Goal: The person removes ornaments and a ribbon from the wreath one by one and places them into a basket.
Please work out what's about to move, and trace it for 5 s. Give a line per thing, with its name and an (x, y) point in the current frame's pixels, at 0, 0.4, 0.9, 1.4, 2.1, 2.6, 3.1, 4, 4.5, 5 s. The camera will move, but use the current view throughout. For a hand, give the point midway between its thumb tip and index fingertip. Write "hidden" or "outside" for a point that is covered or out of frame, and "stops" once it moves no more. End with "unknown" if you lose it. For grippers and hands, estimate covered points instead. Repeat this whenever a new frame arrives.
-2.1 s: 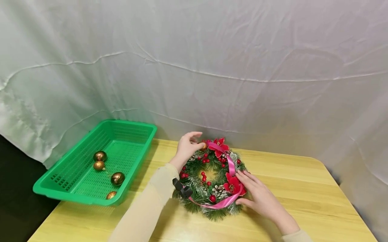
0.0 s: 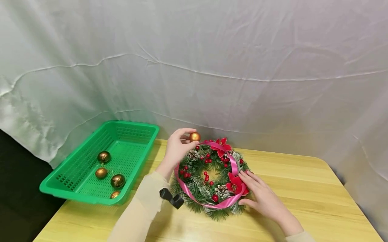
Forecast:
small gold ball ornament: (195, 137) (171, 143) (151, 154) (123, 155) (100, 163) (108, 189) stops
pink satin ribbon: (187, 191) (187, 191) (187, 191) (187, 191) (187, 191) (187, 191) (187, 191) (187, 191) (184, 188) (183, 177)
left hand: (198, 137) (175, 143) (154, 152) (127, 154) (102, 161) (104, 161) (125, 151) (185, 185) (189, 188) (180, 176)

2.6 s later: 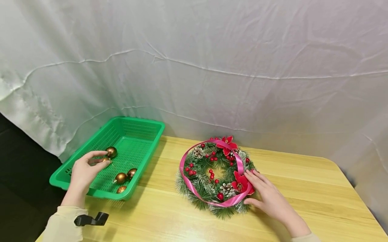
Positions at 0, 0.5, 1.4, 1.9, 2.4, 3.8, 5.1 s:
pink satin ribbon: (192, 188) (192, 188) (192, 188) (192, 186) (191, 176) (204, 163) (205, 149)
left hand: (111, 156) (131, 147) (190, 182) (194, 186) (186, 174) (194, 153) (190, 140)

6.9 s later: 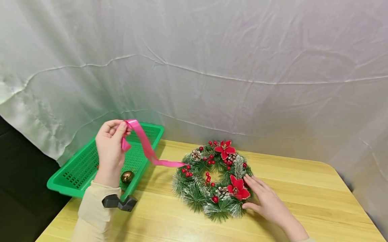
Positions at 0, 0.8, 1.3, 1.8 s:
pink satin ribbon: (144, 140) (94, 135) (79, 144) (115, 149)
left hand: (126, 122) (61, 122) (61, 128) (97, 139)

